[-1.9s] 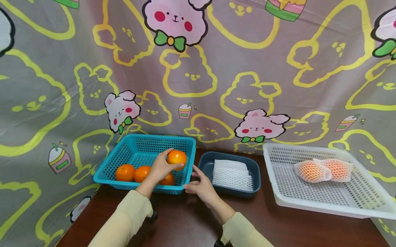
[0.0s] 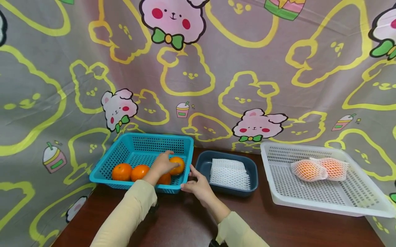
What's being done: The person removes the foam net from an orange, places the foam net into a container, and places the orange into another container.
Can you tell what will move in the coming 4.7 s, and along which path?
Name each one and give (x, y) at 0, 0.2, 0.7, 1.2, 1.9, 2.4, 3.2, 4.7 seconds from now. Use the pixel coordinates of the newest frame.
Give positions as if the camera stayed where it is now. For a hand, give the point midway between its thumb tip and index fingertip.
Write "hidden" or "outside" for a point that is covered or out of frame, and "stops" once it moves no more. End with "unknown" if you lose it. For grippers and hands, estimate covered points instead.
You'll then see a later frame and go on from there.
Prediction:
left hand: (176, 159) (176, 158) (178, 160) (186, 161) (203, 168) (222, 170) (249, 178) (270, 181)
right hand: (185, 176) (185, 176) (186, 177) (197, 175) (236, 166) (267, 163) (298, 167) (308, 175)

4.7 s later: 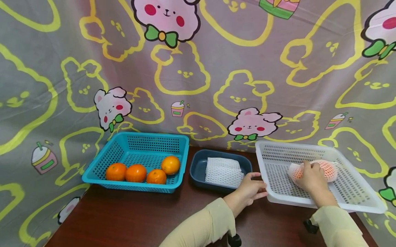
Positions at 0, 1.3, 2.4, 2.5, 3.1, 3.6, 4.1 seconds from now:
deep orange-colored orange: (299, 174) (298, 178) (281, 171) (280, 171) (261, 175) (244, 189) (233, 201)
white foam net: (297, 173) (296, 177) (279, 169) (277, 169) (259, 173) (242, 188) (232, 199)
left hand: (265, 179) (265, 180) (261, 180) (260, 181) (244, 179) (233, 188) (224, 198)
right hand: (302, 172) (299, 177) (277, 169) (275, 169) (255, 172) (237, 185) (226, 197)

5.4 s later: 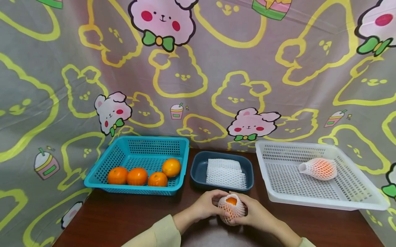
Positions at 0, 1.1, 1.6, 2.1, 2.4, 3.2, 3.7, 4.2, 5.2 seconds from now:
deep orange-colored orange: (231, 209) (228, 214) (230, 212) (227, 213) (226, 213) stops
white foam net: (231, 209) (228, 210) (230, 208) (227, 208) (228, 208) (226, 204) (225, 202) (229, 187) (218, 160)
right hand: (230, 207) (230, 206) (231, 210) (232, 215) (234, 212) (227, 210) (228, 208) (234, 193) (229, 160)

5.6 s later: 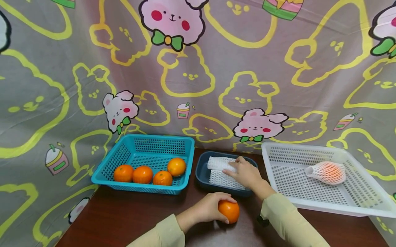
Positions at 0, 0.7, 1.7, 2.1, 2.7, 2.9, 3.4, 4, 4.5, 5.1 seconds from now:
deep orange-colored orange: (228, 211) (228, 210) (228, 210) (228, 209) (219, 201) (212, 195) (189, 179) (171, 161) (163, 157) (160, 160)
left hand: (233, 213) (233, 212) (232, 213) (232, 209) (223, 199) (216, 193) (190, 176) (171, 156) (163, 152) (162, 156)
right hand: (227, 167) (222, 173) (223, 176) (223, 171) (218, 168) (213, 167) (198, 171) (188, 174) stops

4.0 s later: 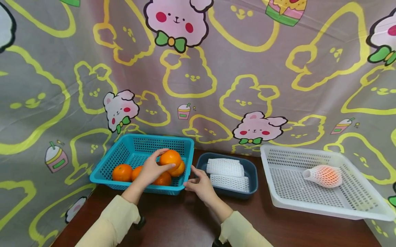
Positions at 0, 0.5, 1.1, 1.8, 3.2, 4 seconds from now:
deep orange-colored orange: (171, 161) (163, 157) (160, 160) (161, 164) hidden (159, 166)
left hand: (171, 156) (162, 152) (161, 157) (163, 162) (172, 154) (209, 161)
right hand: (187, 174) (186, 176) (187, 177) (187, 176) (201, 174) (237, 171)

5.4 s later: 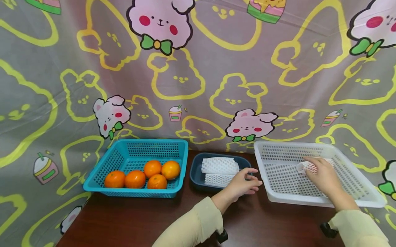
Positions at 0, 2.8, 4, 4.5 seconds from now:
orange in white foam net: (314, 166) hidden (298, 169) (288, 169)

